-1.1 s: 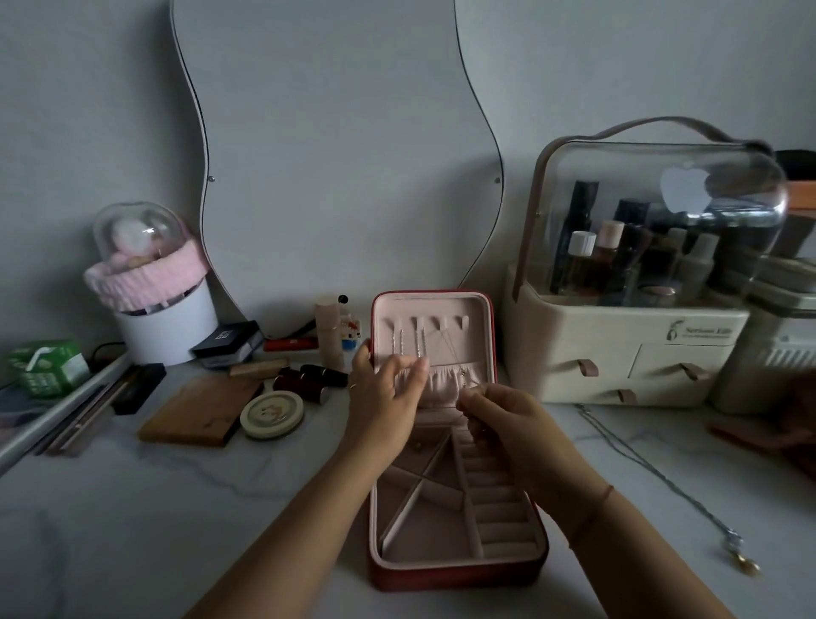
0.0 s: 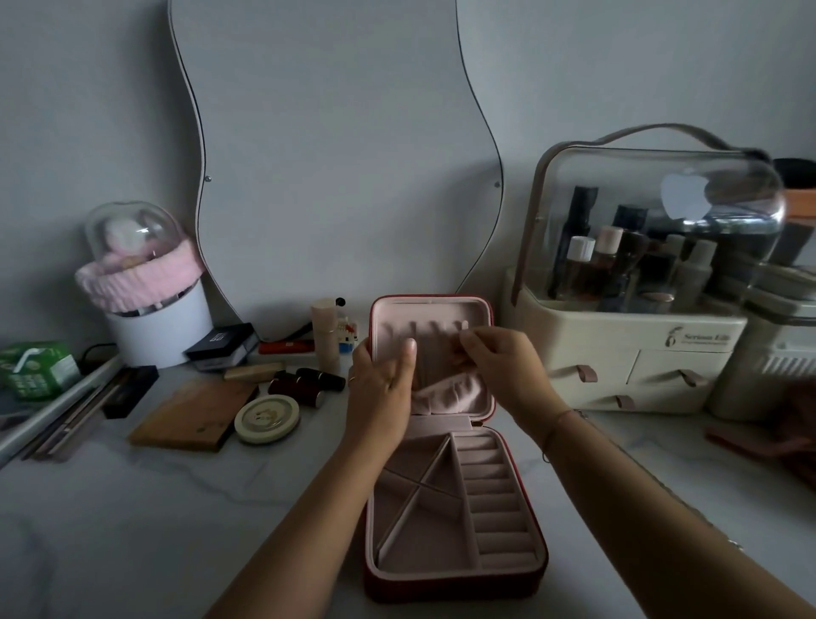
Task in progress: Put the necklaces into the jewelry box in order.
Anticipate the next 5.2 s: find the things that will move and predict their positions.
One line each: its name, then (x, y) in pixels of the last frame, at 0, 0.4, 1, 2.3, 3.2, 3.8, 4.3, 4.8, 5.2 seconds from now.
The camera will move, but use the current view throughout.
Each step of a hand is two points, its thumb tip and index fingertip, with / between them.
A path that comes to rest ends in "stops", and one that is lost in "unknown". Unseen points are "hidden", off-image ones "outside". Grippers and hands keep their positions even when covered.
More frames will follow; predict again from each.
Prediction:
silver chain necklace with pendant: (676, 496) (676, 496) (602, 430) (530, 381) (476, 351) (481, 365) (484, 374) (486, 375) (490, 344)
left hand: (410, 343)/(418, 369) (389, 343)/(402, 362) (372, 339)/(370, 336) (487, 270)/(489, 281) (456, 301)/(440, 317) (455, 334)/(440, 341) (464, 394)/(445, 405) (452, 374)/(438, 373) (462, 378)/(451, 384)
right hand: (464, 333)/(450, 347) (531, 384)/(525, 384) (607, 431)/(620, 446) (511, 245)/(504, 250) (483, 314)/(486, 321) (480, 316)/(491, 330) (479, 355)/(470, 376) (482, 416)/(474, 431) (494, 344)/(478, 359)

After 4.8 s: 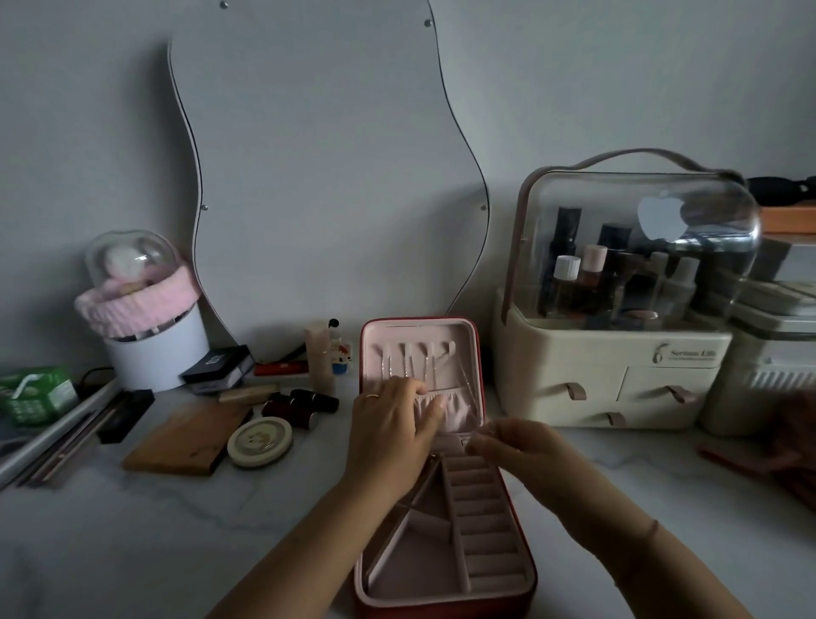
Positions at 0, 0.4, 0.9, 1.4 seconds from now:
silver chain necklace with pendant: (465, 398) (469, 371) (459, 373) (458, 374)
left hand: (440, 395)/(428, 393) (448, 399)/(441, 404) stops
right hand: (469, 437)/(462, 452) (480, 364)/(464, 380) (468, 341)/(458, 354) (462, 348)/(454, 356)

